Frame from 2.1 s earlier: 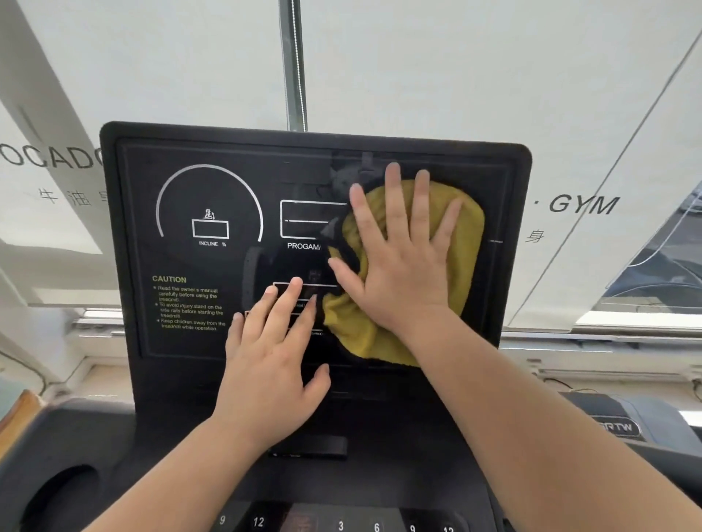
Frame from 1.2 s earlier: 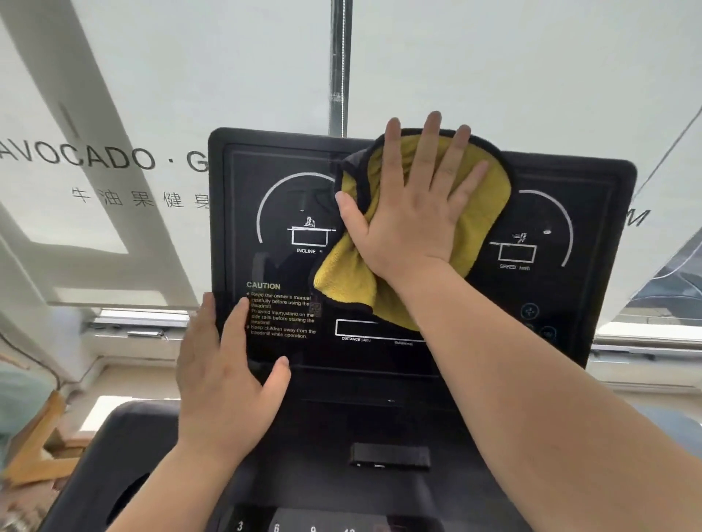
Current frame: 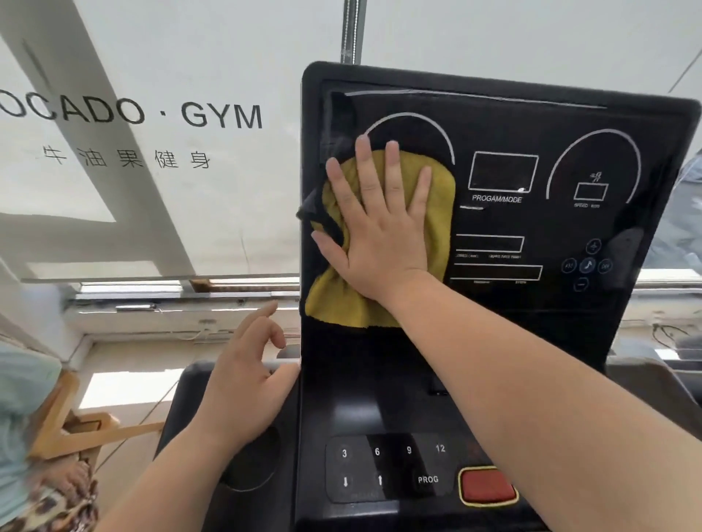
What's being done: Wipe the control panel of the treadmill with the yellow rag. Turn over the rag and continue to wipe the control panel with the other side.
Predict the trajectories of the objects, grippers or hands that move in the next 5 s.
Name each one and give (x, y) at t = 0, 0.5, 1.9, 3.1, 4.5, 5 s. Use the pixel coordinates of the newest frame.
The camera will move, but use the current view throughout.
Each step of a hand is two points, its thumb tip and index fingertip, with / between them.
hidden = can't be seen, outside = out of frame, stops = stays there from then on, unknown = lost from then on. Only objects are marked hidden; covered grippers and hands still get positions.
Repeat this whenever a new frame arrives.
yellow and gray rag: (378, 239) (357, 387) (400, 391) (373, 482) (369, 468) (347, 458)
left hand: (285, 364)/(283, 352) (293, 421)/(290, 400) (334, 339)/(337, 334) (336, 426)/(320, 420) (301, 423)/(299, 409) (263, 458)/(273, 431)
right hand: (318, 229)/(337, 162) (313, 419)/(306, 363) (454, 310)/(450, 309) (417, 410)/(425, 405) (349, 431)/(397, 382) (283, 491)/(284, 419)

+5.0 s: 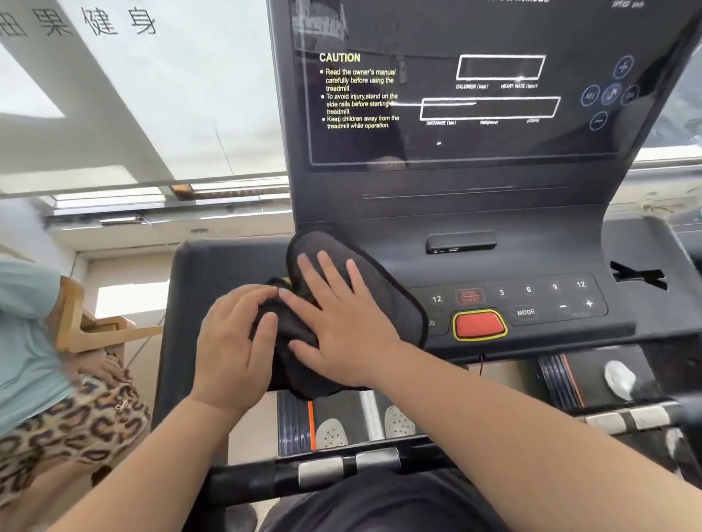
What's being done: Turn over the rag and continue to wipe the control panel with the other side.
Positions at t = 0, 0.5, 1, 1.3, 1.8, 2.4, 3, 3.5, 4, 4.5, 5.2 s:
yellow and gray rag: (349, 313) (399, 312) (429, 322) (431, 318) (480, 331) (512, 321) (571, 279) (586, 270) (569, 238) (617, 96) outside
left hand: (267, 310)/(275, 292) (287, 299)/(300, 278) (329, 312)/(323, 288) (330, 311)/(323, 290) (371, 316)/(362, 289) (437, 306)/(416, 276) (486, 281)/(451, 247) (494, 260)/(461, 219) (483, 241)/(461, 194) (503, 192)/(483, 133) (504, 190)/(495, 135)
right hand: (291, 341)/(285, 284) (343, 308)/(390, 252) (400, 340)/(422, 288) (382, 324)/(416, 276) (459, 322)/(506, 301) (484, 321)/(498, 282) (528, 266)/(556, 215) (546, 248)/(586, 197) (529, 233)/(545, 180) (554, 98)/(604, 11) outside

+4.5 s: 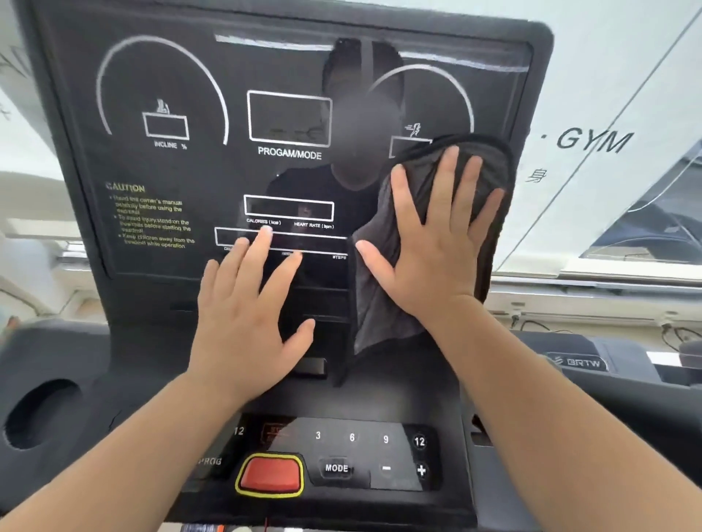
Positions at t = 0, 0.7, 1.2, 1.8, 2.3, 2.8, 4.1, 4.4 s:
yellow and gray rag: (428, 241) (463, 154) (425, 254) (405, 270) (445, 128) (394, 277) (367, 132) (344, 272)
left hand: (305, 323)/(289, 260) (313, 320)/(313, 262) (312, 312)/(309, 261) (307, 308)/(308, 261) (300, 315)/(303, 266) (290, 320)/(286, 267) (254, 320)/(255, 260) (256, 316)/(253, 269)
right hand: (364, 236)/(402, 165) (399, 156)/(435, 67) (382, 269)/(389, 185) (374, 310)/(359, 231) (379, 149)/(397, 9) (363, 308)/(329, 257) (321, 161)/(303, 57) (315, 303)/(280, 248)

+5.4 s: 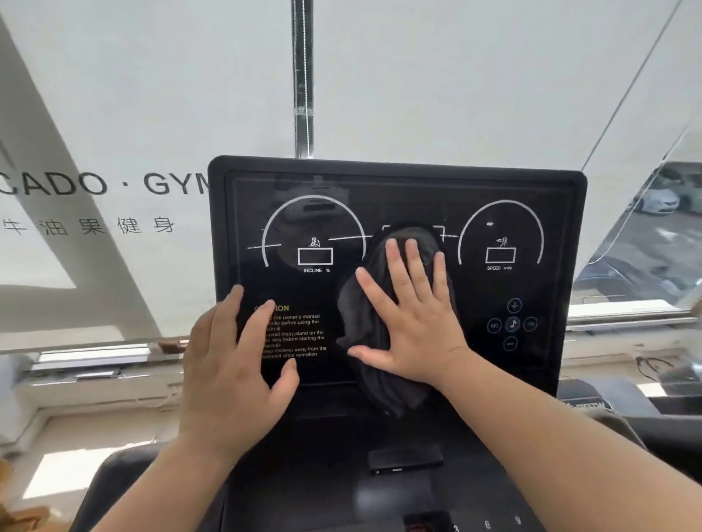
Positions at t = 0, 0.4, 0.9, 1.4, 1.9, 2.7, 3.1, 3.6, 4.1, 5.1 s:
yellow and gray rag: (395, 318) (413, 258) (296, 270) (353, 240) (316, 291) (298, 358) (387, 365) (279, 327) (357, 449) (435, 464)
left hand: (287, 361)/(263, 309) (241, 374)/(239, 338) (231, 369)/(232, 357) (250, 431)/(248, 402) (244, 419)/(231, 417) (238, 428)/(234, 412) (236, 441)/(231, 425) (207, 427)/(198, 430) (269, 486)/(263, 455) (316, 494)/(307, 455)
right hand: (351, 343)/(363, 264) (354, 235)/(432, 177) (250, 288)/(250, 215) (291, 232)/(340, 156) (274, 296)/(280, 230) (260, 376)/(257, 311) (346, 343)/(390, 286) (226, 331)/(240, 270) (351, 454)/(351, 395) (421, 421)/(458, 396)

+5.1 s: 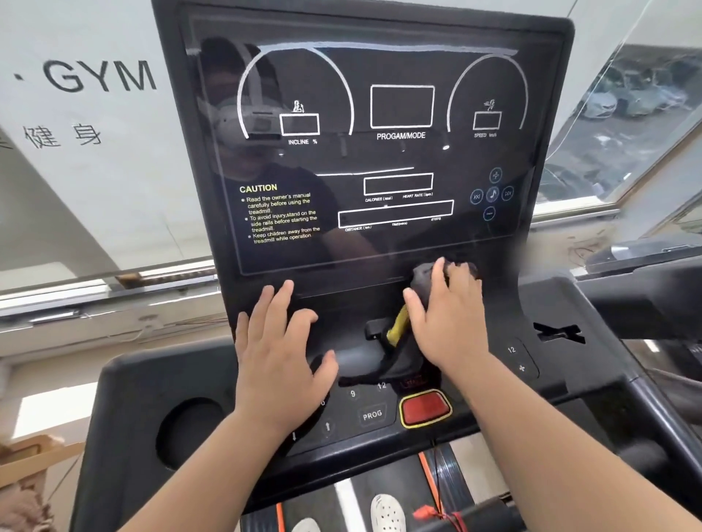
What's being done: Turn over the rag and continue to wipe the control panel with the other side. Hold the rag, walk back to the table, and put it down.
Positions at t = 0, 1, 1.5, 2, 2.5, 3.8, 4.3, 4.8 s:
yellow and gray rag: (426, 324) (463, 354) (502, 358) (522, 376) (488, 423) outside outside hidden
left hand: (327, 356)/(313, 329) (382, 358)/(365, 336) (364, 402)/(343, 385) (359, 417)/(343, 396) (411, 446)/(405, 418) outside unknown
right hand: (413, 289)/(443, 267) (438, 346)/(452, 308) (471, 369)/(467, 325) (495, 387)/(497, 358) (498, 434)/(476, 410) outside outside unknown

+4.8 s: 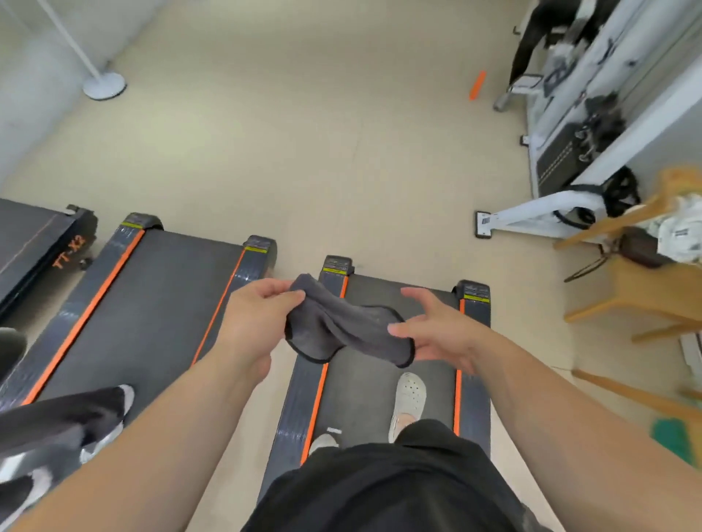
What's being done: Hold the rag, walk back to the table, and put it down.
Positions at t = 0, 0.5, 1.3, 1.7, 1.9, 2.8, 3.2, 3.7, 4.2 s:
yellow and gray rag: (347, 327) (453, 232) (479, 122) (537, 84) (568, 81) (581, 139) (673, 156) outside outside
left hand: (300, 295)/(306, 290) (408, 211)/(407, 207) (446, 103)/(447, 104) (500, 64)/(499, 70) (532, 57)/(530, 65) (582, 119)/(582, 122) (679, 149)/(681, 153) outside outside
right hand: (389, 333)/(395, 298) (506, 233)/(505, 220) (526, 142)/(520, 138) (578, 94)/(579, 105) (619, 78)/(611, 106) (606, 151)/(608, 150) (686, 159)/(689, 155) outside outside

